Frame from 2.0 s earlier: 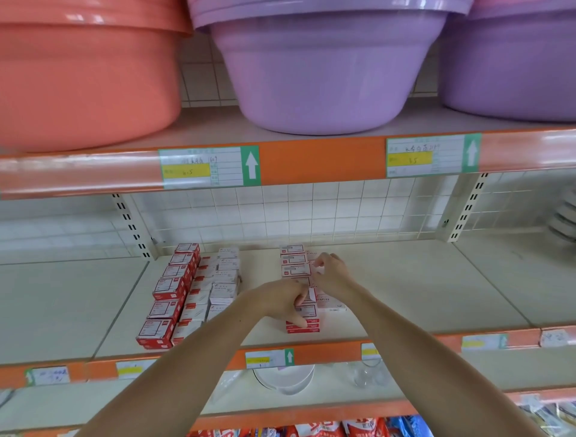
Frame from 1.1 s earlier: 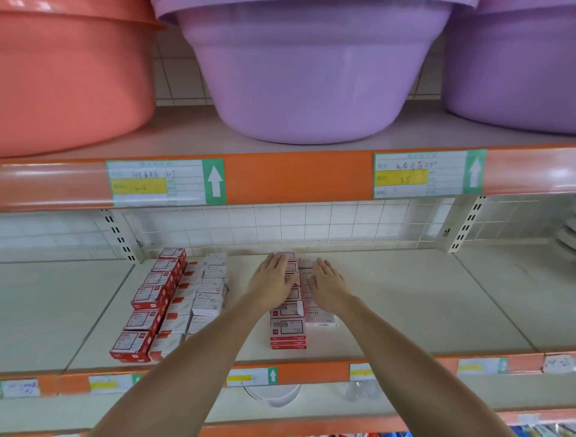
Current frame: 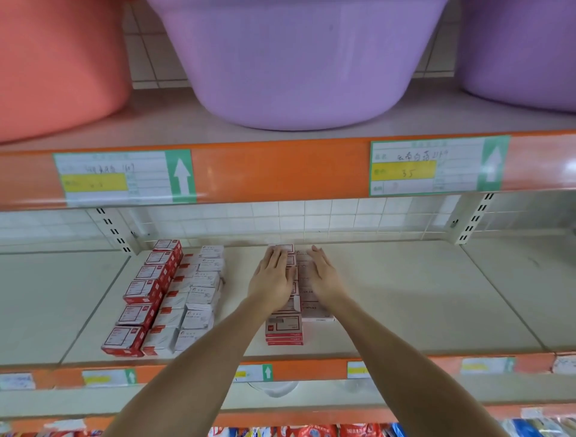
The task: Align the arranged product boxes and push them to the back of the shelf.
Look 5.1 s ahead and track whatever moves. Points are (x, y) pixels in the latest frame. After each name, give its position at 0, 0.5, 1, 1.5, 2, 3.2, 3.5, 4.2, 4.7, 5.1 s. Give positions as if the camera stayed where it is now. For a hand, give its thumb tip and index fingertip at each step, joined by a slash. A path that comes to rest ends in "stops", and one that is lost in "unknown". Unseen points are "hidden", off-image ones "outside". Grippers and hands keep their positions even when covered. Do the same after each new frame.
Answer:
left hand: (293, 264)/(284, 246) (294, 265)/(282, 247) (293, 265)/(283, 247) (294, 265)/(285, 247) (267, 269)/(263, 251) (206, 269)/(202, 250) (206, 266)/(202, 252) (207, 262)/(205, 249) (196, 314)/(204, 259) (196, 309)/(205, 265)
right hand: (311, 261)/(308, 250) (315, 267)/(314, 252) (330, 277)/(328, 258) (323, 271)/(327, 258) (286, 255)/(290, 240) (206, 272)/(217, 262) (212, 260)/(214, 259) (220, 261)/(222, 252) (202, 312)/(211, 292) (207, 309)/(214, 290)

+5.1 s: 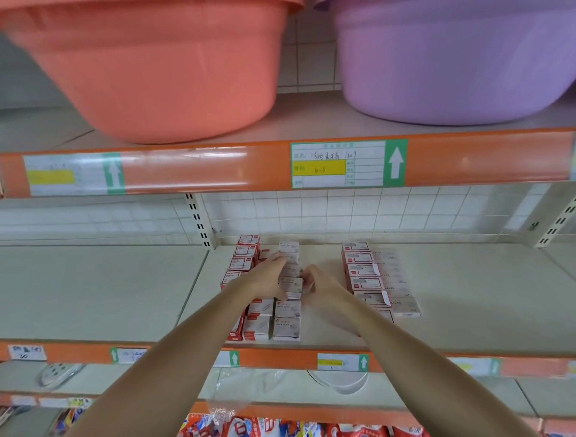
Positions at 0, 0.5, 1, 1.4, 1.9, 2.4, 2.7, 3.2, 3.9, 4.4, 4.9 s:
row of white boxes with red marks: (261, 305) (261, 305) (261, 305) (261, 305) (261, 305) (261, 305) (261, 305) (261, 305) (262, 287) (258, 289) (255, 290)
left hand: (285, 300)/(288, 259) (296, 266)/(286, 251) (293, 257)/(298, 251) (295, 258)/(285, 245) (283, 242)/(282, 243) (291, 235)/(285, 238) (289, 238)/(281, 233) (252, 251)/(246, 238) (249, 254)/(246, 247) (244, 252)/(248, 247) (240, 250)/(251, 254)
right hand: (297, 299)/(300, 283) (299, 243)/(290, 257) (309, 230)/(287, 248) (305, 238)/(291, 252) (316, 238)/(305, 255) (305, 239)/(299, 247) (300, 241)/(298, 243) (292, 239)/(297, 241) (295, 238)/(295, 243) (294, 238)/(288, 250) (292, 240)/(278, 257)

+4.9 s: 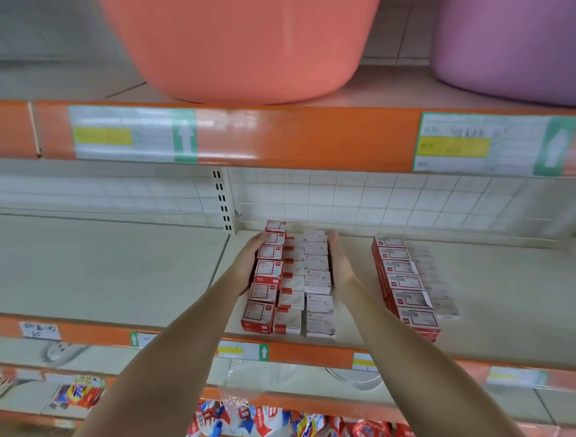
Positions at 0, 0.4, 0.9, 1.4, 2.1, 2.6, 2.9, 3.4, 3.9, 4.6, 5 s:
row of white boxes with red marks: (292, 282) (291, 287) (291, 286) (291, 287) (294, 295) (293, 292) (293, 291) (294, 290) (292, 284) (290, 287) (291, 291)
row of white boxes: (318, 280) (316, 283) (315, 284) (315, 285) (322, 295) (322, 295) (322, 294) (322, 295) (316, 288) stops
left hand: (271, 237)/(282, 243) (264, 250)/(277, 254) (269, 251)/(273, 254) (261, 254)/(268, 257) (273, 344)/(259, 295) (278, 332)/(258, 297) (275, 334)/(257, 297) (254, 337)/(258, 306) (238, 286)/(246, 284) (257, 257)/(268, 258) (269, 249)/(281, 261)
right hand: (330, 231)/(308, 247) (329, 246)/(326, 248) (327, 249)/(324, 248) (319, 255)/(322, 251) (312, 345)/(320, 288) (308, 344)/(320, 291) (304, 341)/(320, 289) (303, 321)/(316, 293) (321, 267)/(323, 269) (322, 252)/(321, 253) (320, 253)/(330, 250)

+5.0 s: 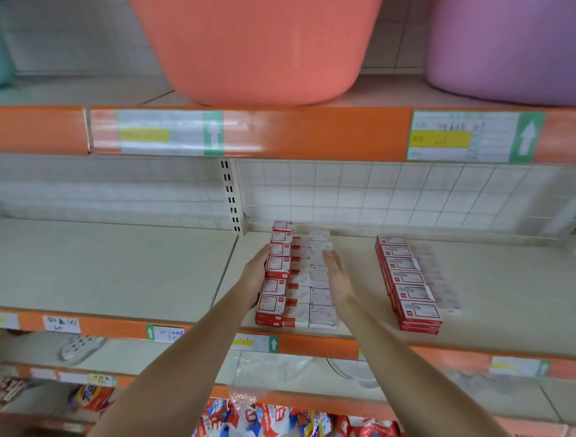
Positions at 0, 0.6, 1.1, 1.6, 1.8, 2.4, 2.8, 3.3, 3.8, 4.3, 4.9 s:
row of white boxes with red marks: (300, 279) (287, 272) stops
left hand: (277, 246)/(288, 258) (270, 228)/(285, 236) (276, 220)/(291, 232) (274, 224)/(288, 235) (275, 225)/(282, 230) (270, 229)/(273, 227) (270, 229)/(274, 228) (269, 228)/(270, 230) (273, 245)/(282, 239) (273, 245)/(283, 242) (271, 250)/(279, 247)
right hand: (326, 249)/(335, 247) (300, 210)/(307, 213) (284, 213)/(286, 219) (285, 214)/(280, 225) (286, 215)/(286, 222) (292, 221)/(290, 225) (294, 221)/(292, 225) (290, 219)/(288, 224) (282, 232)/(283, 233) (283, 231)/(285, 237) (279, 238)/(285, 239)

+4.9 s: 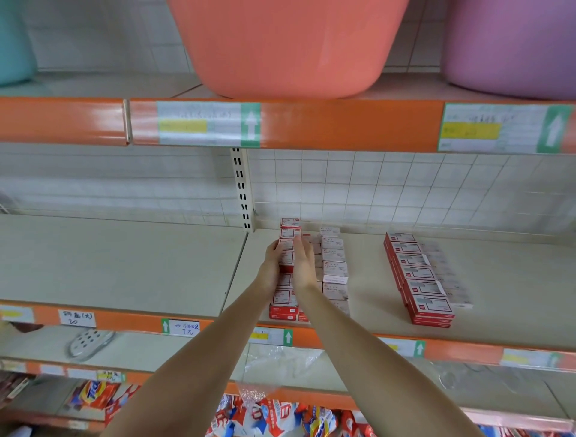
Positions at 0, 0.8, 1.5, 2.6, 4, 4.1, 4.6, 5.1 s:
row of white boxes with red marks: (319, 262) (319, 262) (319, 262) (319, 262) (319, 262) (310, 283) stops
left hand: (285, 246)/(291, 243) (313, 227)/(311, 213) (326, 242)/(332, 236) (332, 230)/(334, 227) (307, 305)/(311, 249) (301, 317)/(313, 253) (290, 318)/(316, 252) (284, 318)/(312, 253)
right hand: (294, 234)/(298, 236) (345, 228)/(342, 225) (356, 223)/(347, 230) (352, 227)/(334, 232) (319, 300)/(324, 251) (320, 312)/(323, 253) (326, 324)/(323, 254) (329, 326)/(326, 253)

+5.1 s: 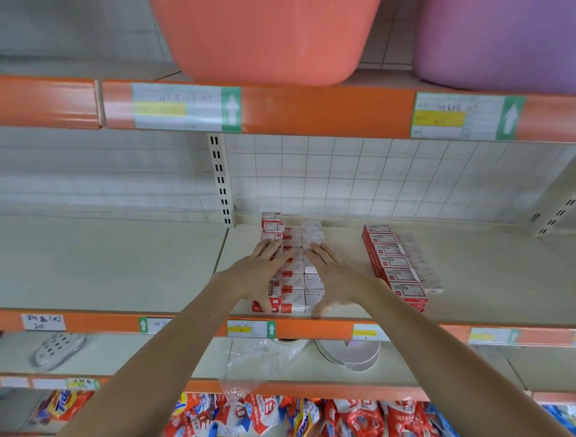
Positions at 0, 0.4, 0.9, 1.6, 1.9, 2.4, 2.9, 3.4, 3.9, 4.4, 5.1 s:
row of white boxes with red marks: (292, 268) (292, 255) stops
left hand: (267, 310)/(293, 245) (288, 289)/(289, 231) (264, 223)/(257, 214) (270, 221)/(272, 216) (267, 221)/(274, 218) (266, 219)/(266, 219) (268, 220)/(274, 220) (268, 221)/(269, 225) (270, 224)/(267, 220) (268, 225)/(266, 221) (270, 224)/(276, 227)
right hand: (311, 316)/(308, 245) (290, 280)/(302, 238) (281, 236)/(273, 229) (276, 237)/(277, 224) (284, 243)/(273, 227) (280, 223)/(273, 224) (282, 206)/(275, 217) (280, 208)/(272, 221) (281, 208)/(272, 221) (282, 209)/(274, 220) (279, 218)/(272, 224)

